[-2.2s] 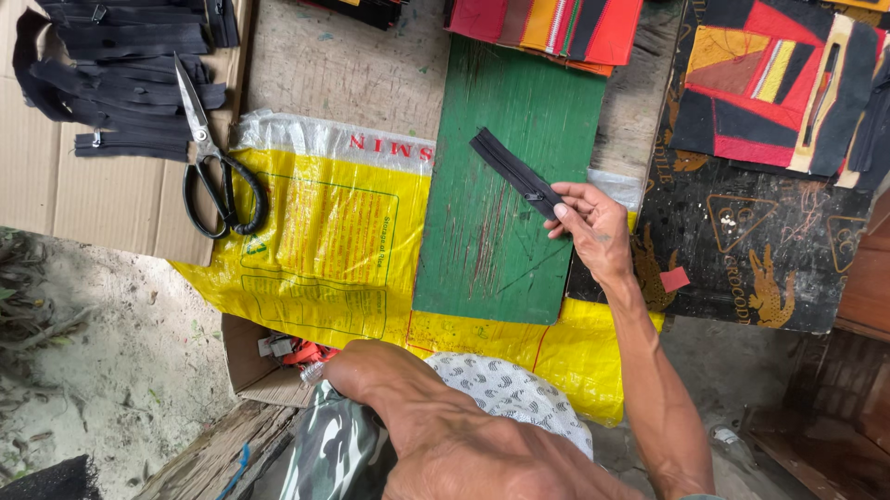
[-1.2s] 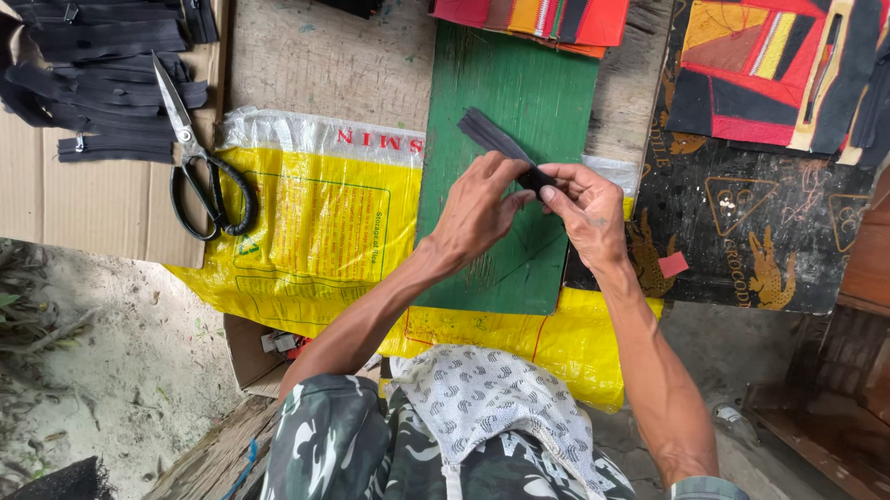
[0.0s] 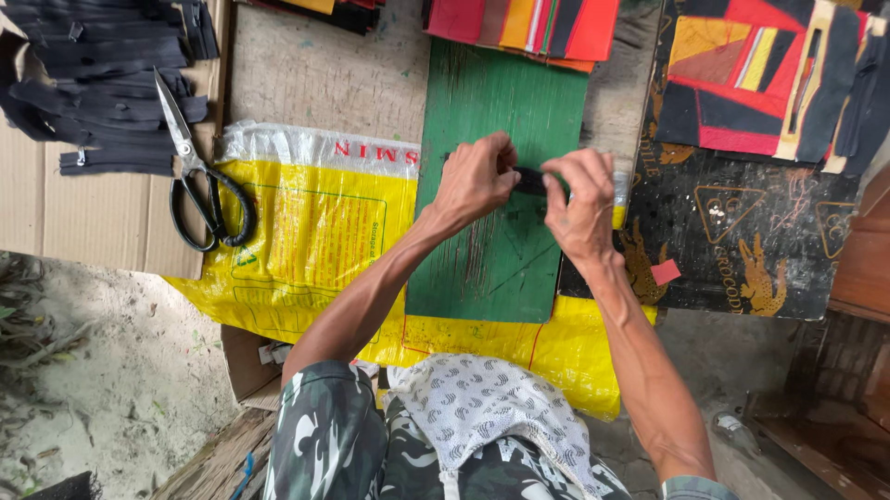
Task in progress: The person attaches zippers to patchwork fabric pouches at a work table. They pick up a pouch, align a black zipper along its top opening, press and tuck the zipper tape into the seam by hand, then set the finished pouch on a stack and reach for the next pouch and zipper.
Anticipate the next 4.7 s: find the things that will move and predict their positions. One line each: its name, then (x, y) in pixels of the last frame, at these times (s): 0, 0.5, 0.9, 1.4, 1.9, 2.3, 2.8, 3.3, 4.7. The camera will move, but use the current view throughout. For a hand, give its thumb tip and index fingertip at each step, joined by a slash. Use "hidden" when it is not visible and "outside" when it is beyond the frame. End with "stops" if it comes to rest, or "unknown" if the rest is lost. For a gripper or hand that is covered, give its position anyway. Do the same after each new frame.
black zipper: (515, 178) (498, 174) (486, 171) (492, 178) (486, 193) stops
red and black patchwork pouch panel: (758, 76) (758, 76) (758, 76) (758, 76) (758, 76) (758, 76) (758, 76) outside (484, 280)
left hand: (514, 178)/(506, 165) (494, 163)/(483, 153) (460, 179)/(459, 162) (461, 183)/(462, 169) (456, 196)/(456, 180) (458, 188)/(452, 171) (464, 198)/(459, 177) (643, 298)/(657, 184) (450, 271)/(449, 261)
right hand: (549, 178)/(549, 167) (525, 181)/(526, 173) (517, 181)/(521, 171) (523, 191)/(529, 179) (520, 205)/(524, 192) (568, 191)/(573, 178) (778, 148)/(854, 128) (859, 236)/outside (540, 255)/(552, 233)

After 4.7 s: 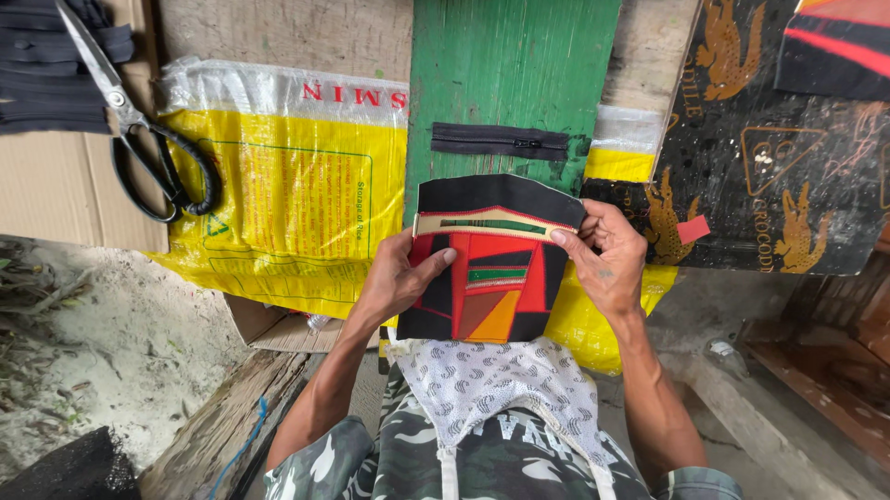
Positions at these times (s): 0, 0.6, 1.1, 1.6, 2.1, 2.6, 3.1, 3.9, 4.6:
red and black patchwork pouch panel: (491, 261) (500, 195) (501, 191) (526, 203) (527, 217) (498, 186) (494, 181) stops
left hand: (452, 252)/(451, 238) (459, 186)/(458, 168) (458, 184)/(459, 164) (465, 214)/(464, 195) (469, 228)/(467, 203) (455, 178)/(455, 161) (453, 171)/(452, 149) (454, 167)/(454, 148) (446, 149)/(446, 146)
right hand: (556, 232)/(571, 204) (577, 145)/(597, 118) (582, 144)/(605, 114) (637, 165)/(673, 136) (624, 175)/(654, 145) (566, 139)/(586, 99) (559, 133)/(580, 98) (559, 131)/(581, 96) (546, 141)/(557, 133)

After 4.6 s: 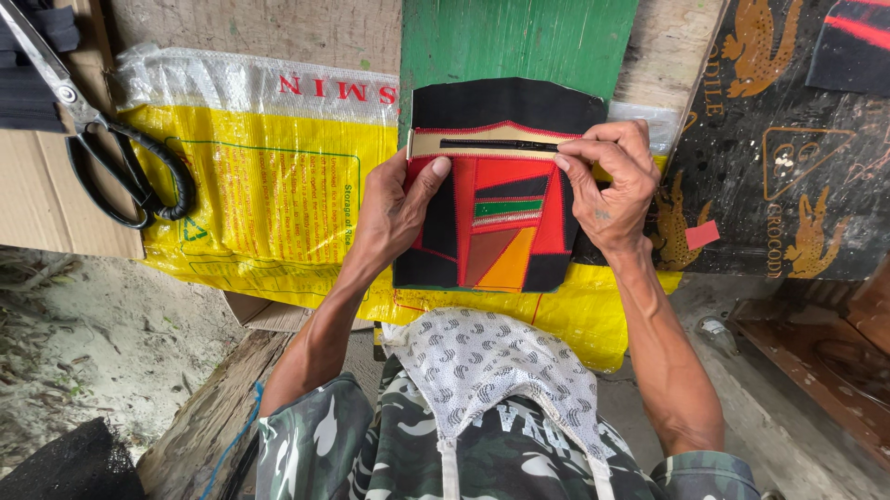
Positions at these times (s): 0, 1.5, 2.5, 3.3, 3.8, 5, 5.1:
red and black patchwork pouch panel: (498, 187) (495, 186) (495, 187) (489, 179) (487, 177) (480, 180) (480, 180)
left hand: (446, 163)/(446, 156) (445, 162)/(448, 151) (418, 146)/(419, 125) (393, 118)/(390, 56) (387, 112)/(385, 49) (387, 111)/(376, 45) (389, 111)/(378, 45)
right hand: (556, 153)/(567, 147) (561, 154)/(547, 140) (552, 155)/(548, 140) (516, 138)/(512, 124) (511, 137)/(498, 124) (478, 135)/(470, 125) (466, 142)/(469, 125)

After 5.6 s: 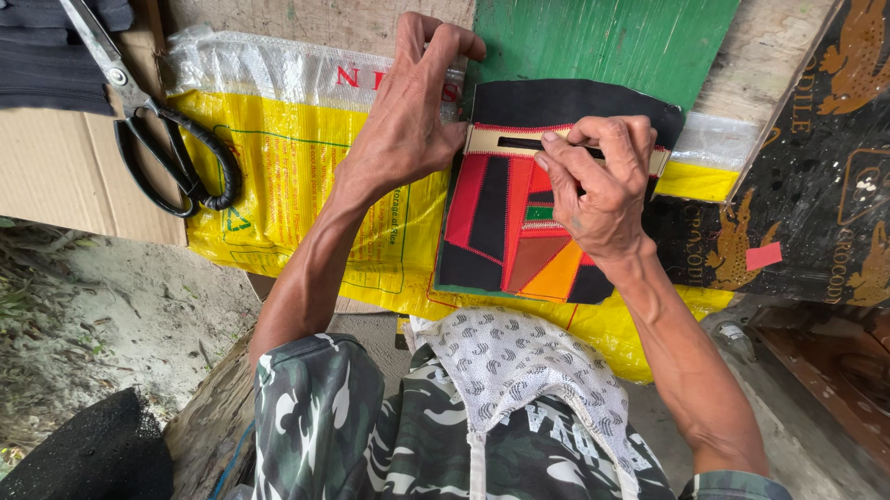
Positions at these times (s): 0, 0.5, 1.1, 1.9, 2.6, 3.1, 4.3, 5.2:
left hand: (464, 123)/(473, 52) (464, 125)/(472, 52) (467, 121)/(472, 53) (458, 118)/(468, 51) (456, 115)/(465, 49) (454, 138)/(456, 108) (587, 199)/(614, 180) (480, 174)/(453, 123)
right hand: (539, 153)/(545, 139) (539, 152)/(545, 138) (539, 155)/(545, 139) (527, 151)/(521, 133) (502, 153)/(503, 134) (502, 151)/(505, 139) (647, 187)/(655, 174) (645, 208)/(705, 154)

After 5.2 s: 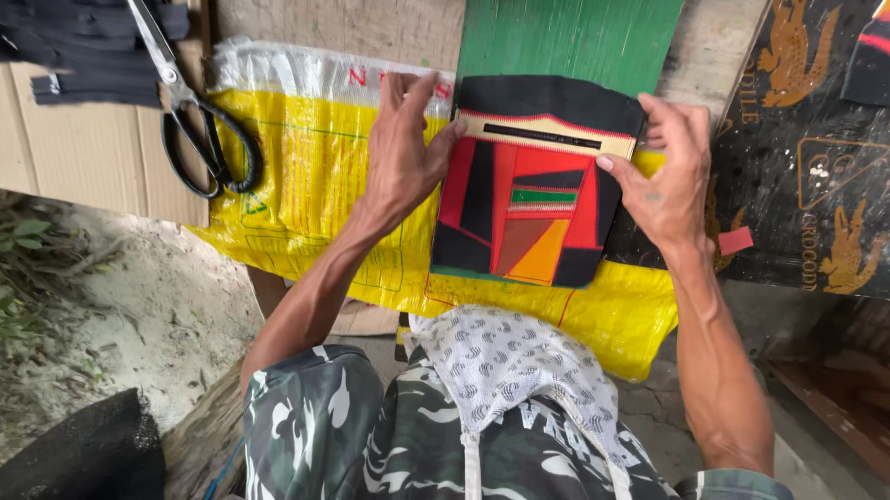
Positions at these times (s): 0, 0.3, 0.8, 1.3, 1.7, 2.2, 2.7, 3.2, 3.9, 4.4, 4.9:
black zipper: (542, 136) (541, 141) (550, 140) (548, 136) (622, 173) (541, 171) (526, 152) stops
red and black patchwork pouch panel: (534, 182) (535, 183) (542, 181) (539, 179) (627, 141) (549, 93) stops
left hand: (458, 123)/(434, 75) (468, 126)/(455, 105) (474, 129)/(461, 89) (473, 123)/(462, 87) (452, 170)/(463, 144) (517, 184)/(529, 154) (523, 179)/(552, 141) (457, 148)/(457, 127) (539, 247)/(543, 196) (491, 232)/(474, 183) (477, 215)/(461, 163)
right hand: (603, 158)/(645, 100) (618, 150)/(655, 120) (635, 151)/(672, 117) (614, 145)/(644, 106) (767, 174)/(801, 177) (575, 188)/(578, 178) (550, 175)/(554, 161) (565, 185)/(575, 162) (565, 218)/(559, 198) (588, 219)/(591, 200) (595, 218)/(601, 194)

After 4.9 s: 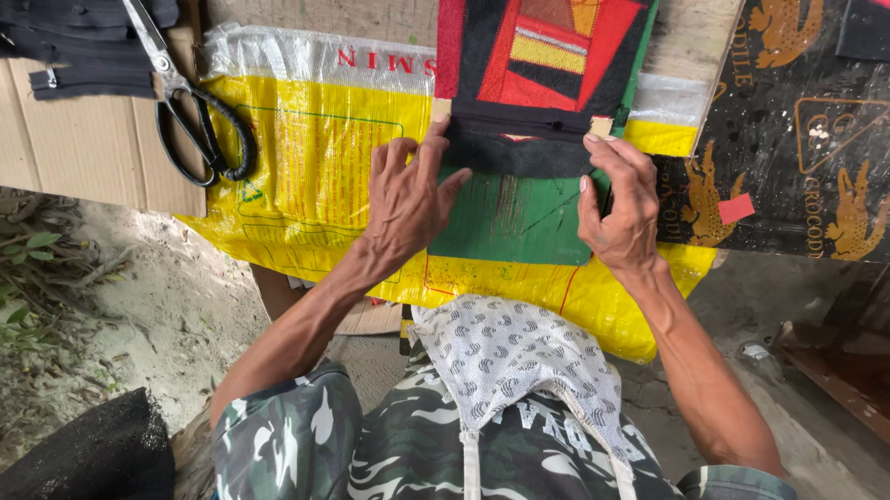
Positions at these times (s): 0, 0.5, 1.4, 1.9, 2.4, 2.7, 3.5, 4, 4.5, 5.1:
black zipper: (520, 119) (520, 119) (520, 119) (520, 119) (520, 119) (521, 98) (560, 120) outside stops
red and black patchwork pouch panel: (540, 58) (540, 58) (540, 58) (540, 58) (540, 58) (547, 31) (588, 49) outside stops
left hand: (468, 181)/(450, 126) (553, 189)/(546, 135) (484, 151)/(463, 109) (509, 183)/(493, 140) (484, 187)/(471, 132) (485, 183)/(470, 115) outside outside outside (538, 22)/outside
right hand: (588, 177)/(592, 149) (578, 142)/(580, 100) (579, 130)/(584, 86) (585, 155)/(587, 117) (582, 116)/(593, 96) (589, 106)/(595, 84) outside outside outside outside

